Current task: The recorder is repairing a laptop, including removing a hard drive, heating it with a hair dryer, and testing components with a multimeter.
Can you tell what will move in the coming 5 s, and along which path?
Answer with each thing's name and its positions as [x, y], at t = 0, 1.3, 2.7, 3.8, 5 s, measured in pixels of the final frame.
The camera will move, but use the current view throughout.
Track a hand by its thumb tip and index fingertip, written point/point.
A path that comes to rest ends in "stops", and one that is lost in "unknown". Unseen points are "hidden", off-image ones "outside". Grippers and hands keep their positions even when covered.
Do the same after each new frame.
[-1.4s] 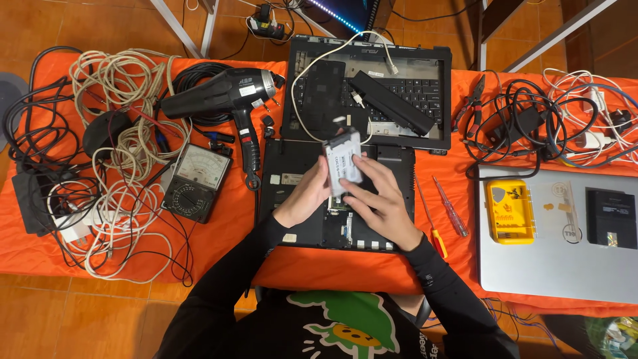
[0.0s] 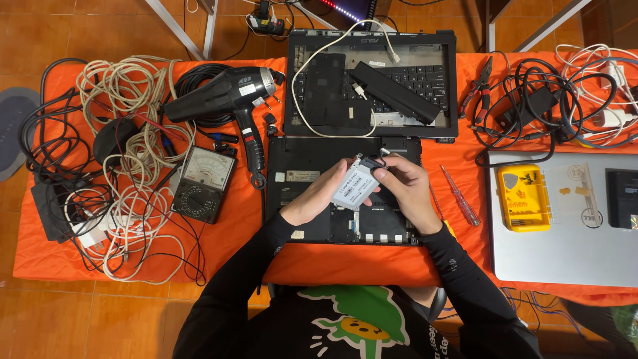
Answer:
silver laptop hard drive: [356, 186] [361, 193] [363, 194] [337, 161] [164, 115]
small black drive connector cable: [372, 163] [379, 168] [385, 167] [451, 121] hidden
left hand: [341, 160]/[369, 168] [352, 175]/[376, 185] [355, 174]/[377, 160] [313, 145]/[342, 123] [128, 127]/[128, 90]
right hand: [379, 172]/[374, 165] [378, 173]/[374, 169] [389, 167]/[385, 159] [459, 124]/[455, 119] [230, 122]/[257, 116]

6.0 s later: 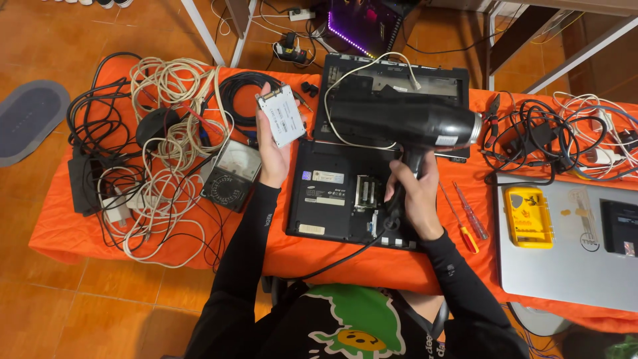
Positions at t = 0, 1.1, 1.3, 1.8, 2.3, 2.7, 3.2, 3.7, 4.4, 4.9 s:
silver laptop hard drive: [282, 116] [299, 124] [299, 124] [300, 128] [304, 123] [300, 114] [309, 118] [305, 129] [300, 124] [283, 119]
black hair dryer: [409, 123] [403, 143] [400, 143] [399, 144] [402, 142] [416, 136] [417, 136] [411, 139] stops
left hand: [255, 113]/[265, 84] [288, 117]/[295, 97] [294, 122]/[299, 101] [285, 120]/[300, 100] [299, 123]/[302, 100] [312, 132]/[285, 92] [320, 140]/[298, 97] [288, 120]/[310, 106] [280, 117]/[295, 96] [270, 116]/[262, 93]
right hand: [394, 164]/[404, 150] [387, 186]/[390, 172] [386, 188]/[389, 173] [385, 190]/[387, 172] [387, 188]/[391, 173] [399, 183]/[403, 165] [400, 185]/[403, 168] [397, 188]/[399, 171] [394, 188]/[396, 165] [391, 189]/[394, 167]

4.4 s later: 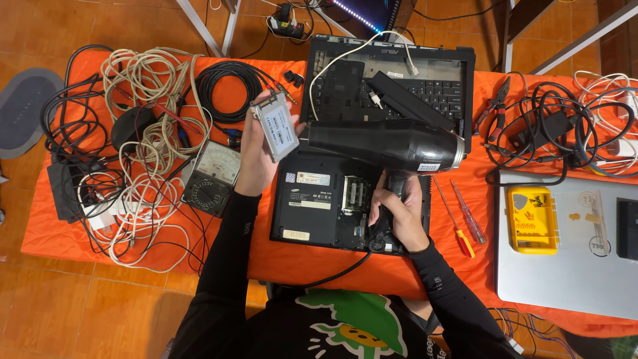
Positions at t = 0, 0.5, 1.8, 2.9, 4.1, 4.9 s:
silver laptop hard drive: [276, 127] [258, 120] [258, 119] [257, 120] [259, 119] [266, 115]
left hand: [252, 121]/[270, 94] [242, 119]/[235, 92] [232, 117]/[243, 98] [231, 117]/[244, 96] [230, 114]/[242, 89] [240, 111]/[262, 94]

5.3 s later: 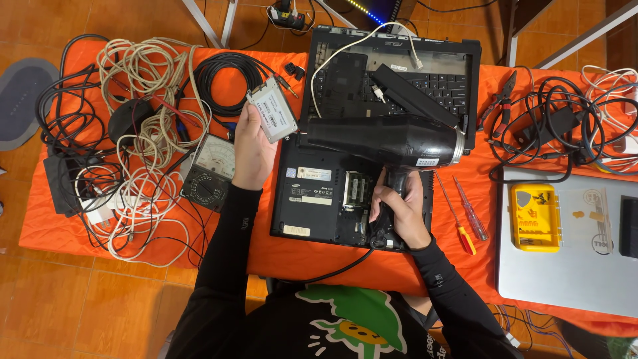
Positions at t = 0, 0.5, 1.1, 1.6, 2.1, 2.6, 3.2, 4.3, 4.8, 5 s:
silver laptop hard drive: [272, 110] [262, 114] [272, 119] [279, 123] [283, 120] [285, 115] [287, 119] [279, 127] stops
left hand: [248, 108]/[265, 91] [249, 111]/[250, 90] [277, 116]/[271, 95] [284, 118]/[284, 96] [290, 122]/[277, 90] [296, 130]/[272, 87] [299, 136]/[280, 97] [281, 125]/[286, 107] [275, 128]/[282, 110] [274, 128]/[285, 113]

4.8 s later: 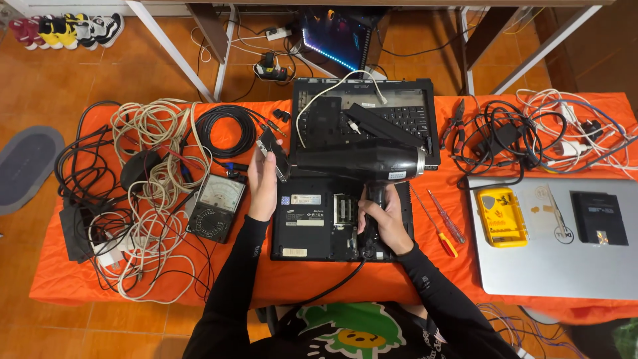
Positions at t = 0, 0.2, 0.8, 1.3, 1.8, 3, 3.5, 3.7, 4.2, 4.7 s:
left hand: [270, 153]/[275, 138] [269, 153]/[278, 141] [267, 150]/[276, 138] [263, 148]/[274, 137] [254, 146]/[270, 137] [246, 147]/[267, 135] [253, 143]/[271, 134] [257, 145]/[272, 137] [267, 146]/[278, 136] [273, 147]/[279, 134]

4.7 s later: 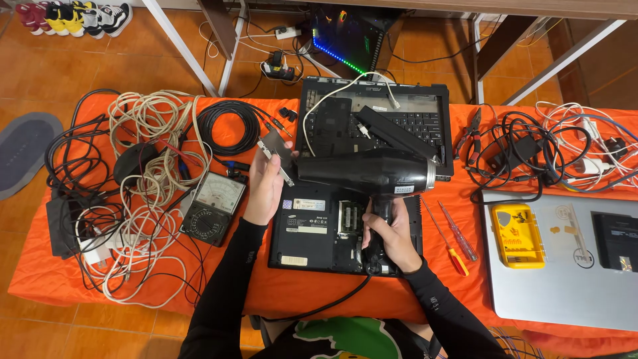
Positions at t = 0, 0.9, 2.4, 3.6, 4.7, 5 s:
silver laptop hard drive: [278, 158] [275, 149] [285, 161] [280, 154] [265, 154] [267, 147]
left hand: [274, 156]/[282, 142] [255, 149]/[278, 133] [264, 147]/[291, 151] [258, 145]/[285, 136] [247, 149]/[267, 143] [262, 149]/[268, 149]

